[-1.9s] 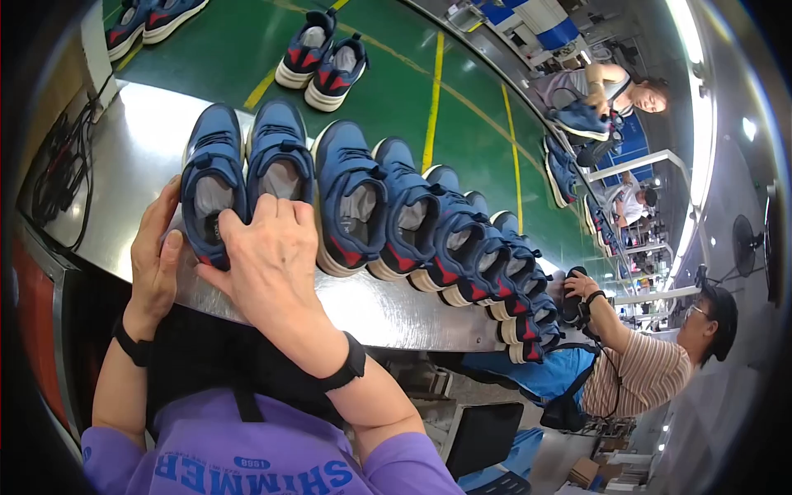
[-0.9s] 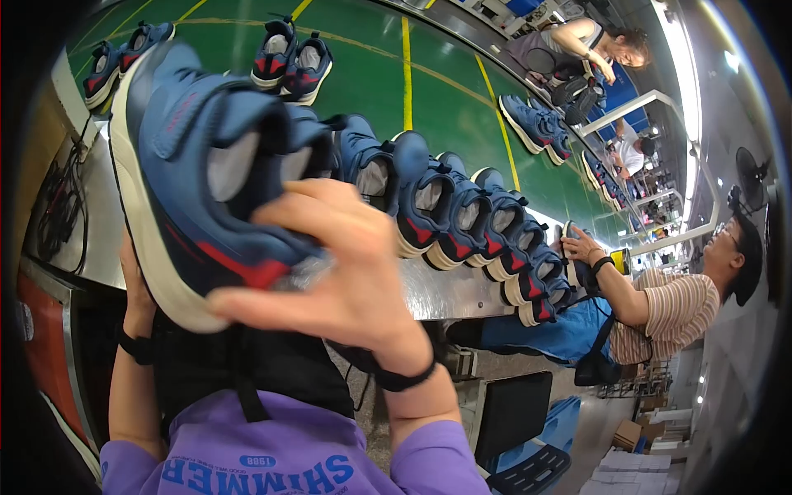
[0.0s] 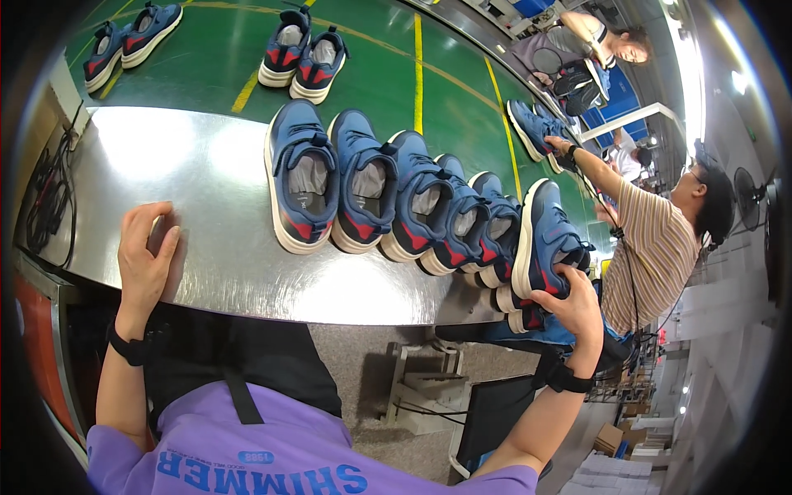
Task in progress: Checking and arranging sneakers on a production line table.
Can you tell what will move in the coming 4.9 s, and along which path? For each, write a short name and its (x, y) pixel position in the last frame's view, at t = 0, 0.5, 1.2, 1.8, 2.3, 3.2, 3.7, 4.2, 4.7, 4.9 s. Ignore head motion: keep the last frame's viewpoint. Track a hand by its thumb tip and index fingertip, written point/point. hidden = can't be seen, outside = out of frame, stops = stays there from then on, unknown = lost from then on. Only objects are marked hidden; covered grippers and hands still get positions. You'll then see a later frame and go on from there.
pair of blue sneakers: (551, 244) (527, 242) stops
blue strap sneaker, left foot: (285, 49) (285, 49) (302, 46) (119, 182) (114, 213) stops
blue strap sneaker, right foot: (319, 67) (319, 67) (330, 77) (152, 174) (139, 194) (161, 215) (163, 244) (159, 253) stops
left hand: (167, 231)/(165, 209) (189, 238)/(178, 210) (191, 249)/(183, 218) (157, 270)/(127, 205) (142, 261)/(135, 238) (204, 299)/(177, 283) (197, 336)/(175, 333) (198, 343)/(174, 345) (197, 339)/(175, 338) (197, 338)/(175, 337)
right hand: (535, 295)/(558, 270) (493, 181)/(514, 156) (299, 43)/(322, 46) (145, 269)/(140, 236) (214, 244)/(224, 236) (246, 192)/(223, 236) (226, 226)/(234, 269) (220, 197)/(228, 246) (206, 244)/(211, 278) (202, 253)/(202, 286)

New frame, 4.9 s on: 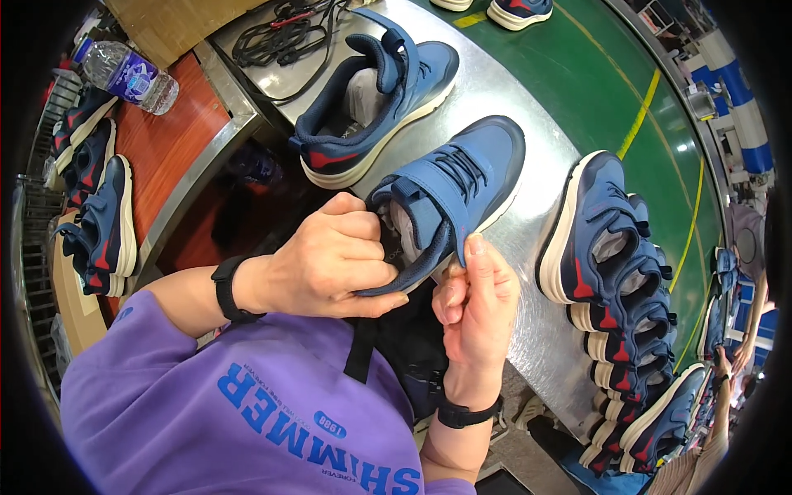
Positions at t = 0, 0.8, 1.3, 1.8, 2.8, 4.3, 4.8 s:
blue strap sneaker, left foot: (375, 109) (375, 109) (375, 109) (391, 107) (438, 143) (437, 211) (439, 201)
blue strap sneaker, right foot: (445, 200) (469, 183) (475, 199) (527, 174) stops
left hand: (396, 296)/(375, 279) (450, 256)/(449, 219) (470, 212)/(503, 153) (346, 183)/(335, 141) (393, 153)/(403, 109) (411, 170)/(393, 218) (409, 194)/(377, 226)
right hand: (478, 234)/(454, 264) (509, 294)/(500, 273) (402, 273)/(448, 263) (497, 243)/(555, 214) (377, 221)/(406, 217) (398, 278)/(429, 289) (395, 265)/(416, 269)

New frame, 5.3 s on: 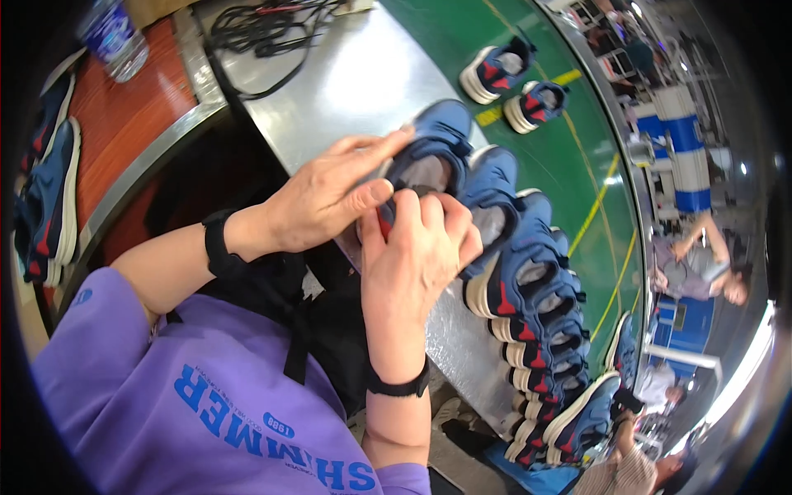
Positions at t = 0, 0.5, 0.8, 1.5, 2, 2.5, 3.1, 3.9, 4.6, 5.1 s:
blue strap sneaker, left foot: (429, 158) (425, 165) (521, 250) (591, 353) stops
blue strap sneaker, right foot: (488, 204) (492, 206) (599, 284) (613, 389) (606, 374) stops
blue strap sneaker, left foot: (496, 71) (496, 71) (496, 71) (496, 71) (496, 71) (512, 93) (454, 57) (363, 76) (365, 98) (365, 98)
blue strap sneaker, right foot: (536, 106) (536, 106) (536, 106) (536, 106) (536, 106) (536, 106) (517, 96) (433, 155) (439, 224) (442, 217)
left hand: (391, 199)/(404, 139) (358, 117)/(363, 85) (363, 138)/(374, 102) (361, 162)/(374, 145) (418, 165)/(434, 148) (527, 135)/(556, 111) (509, 88)/(496, 65) (373, 199)/(396, 173) (404, 230)/(443, 206) (407, 304)/(416, 257)
right hand: (371, 215)/(393, 214) (371, 224)/(421, 220) (500, 354)/(548, 308) (554, 391)/(584, 386) (542, 382)/(587, 383) (386, 282)/(423, 261) (389, 280)/(428, 260) (393, 277)/(429, 257) (399, 309)/(436, 295) (461, 284)/(447, 280)

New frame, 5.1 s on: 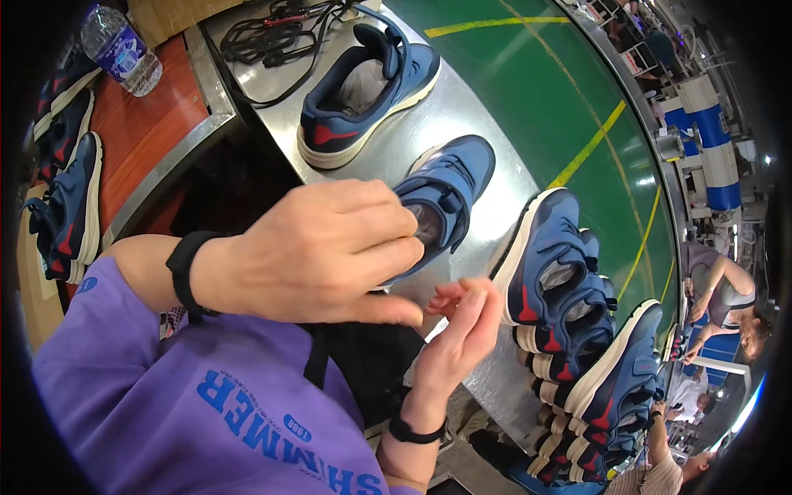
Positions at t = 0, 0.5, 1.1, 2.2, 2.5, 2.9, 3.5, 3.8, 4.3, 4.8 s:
blue strap sneaker, right foot: (436, 204) (406, 236) (400, 238) (409, 254) (412, 255) (404, 268) (391, 262) (386, 259) (380, 259) (382, 267)
left hand: (400, 305)/(406, 250) (327, 315)/(321, 310) (345, 323)/(337, 309) (356, 356)/(362, 349) (335, 363)/(344, 356) (358, 255)/(365, 223) (382, 245)/(369, 226) (373, 242)/(355, 240) (352, 238)/(386, 223) (405, 239)/(405, 221)
right hand: (469, 285)/(455, 281) (422, 279)/(388, 318) (460, 259)/(439, 309) (318, 379)/(376, 333) (319, 345)/(367, 332) (321, 324)/(352, 302) (332, 334)/(346, 310) (337, 332)/(347, 303) (331, 342)/(347, 316) (331, 341)/(349, 323)

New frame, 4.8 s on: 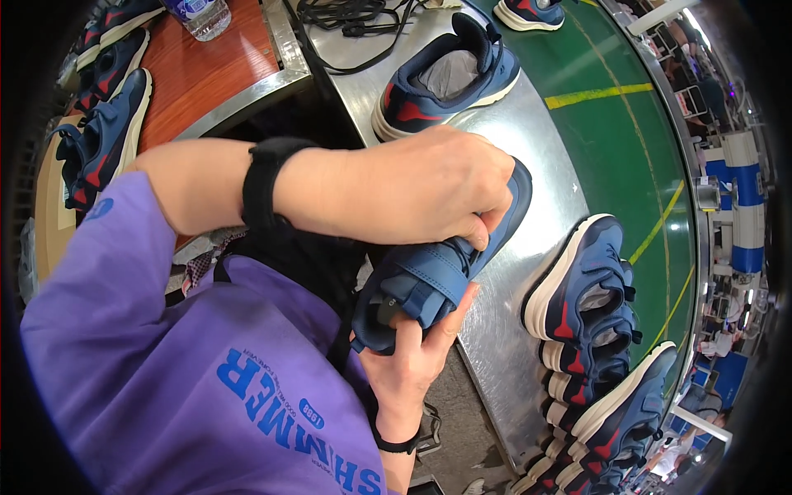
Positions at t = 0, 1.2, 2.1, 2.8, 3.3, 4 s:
blue strap sneaker, left foot: (447, 80) (447, 80) (456, 150) (463, 151) (469, 137) (444, 208)
blue strap sneaker, right foot: (443, 262) (432, 265) (534, 203) stops
left hand: (476, 239)/(479, 221) (436, 269)/(482, 210) (429, 203)/(424, 135) (425, 142)/(471, 124) (463, 185)/(475, 162) (458, 141)/(426, 181)
right hand: (367, 325)/(393, 311) (362, 327)/(394, 324) (466, 260)/(531, 247) (393, 203)/(422, 183) (392, 206)/(416, 191) (401, 275)/(421, 277)

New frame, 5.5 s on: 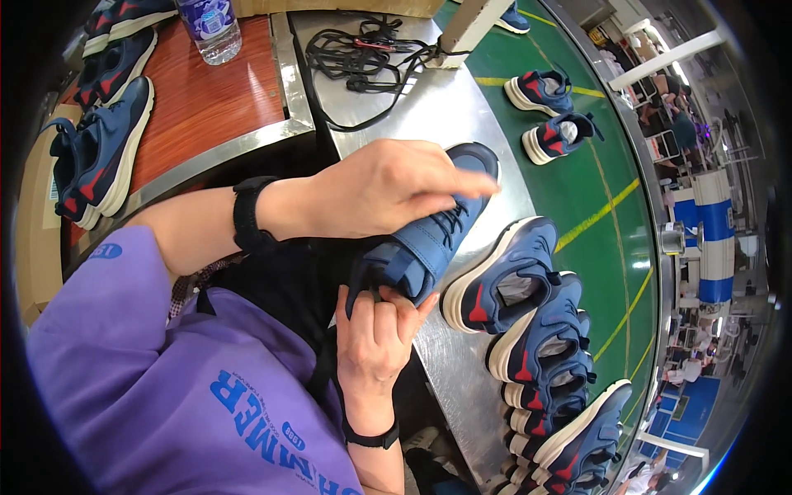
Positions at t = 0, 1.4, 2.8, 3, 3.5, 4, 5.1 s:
blue strap sneaker, left foot: (427, 235) (420, 232) (426, 235) (437, 233) (471, 215) (488, 235) (331, 25)
blue strap sneaker, right foot: (502, 277) (502, 277) (502, 277) (502, 277) (502, 277) (502, 277) (386, 73)
left hand: (443, 199)/(477, 187) (438, 197)/(458, 185) (458, 219)/(476, 211) (398, 246)/(426, 186) (426, 224)/(443, 173) (450, 248)/(471, 201) (356, 134)/(353, 85)
right hand: (348, 291)/(361, 295) (358, 285)/(378, 286) (358, 281)/(382, 279) (355, 281)/(380, 277) (409, 245)/(424, 245) (437, 283)/(474, 277) (472, 318)/(494, 310)

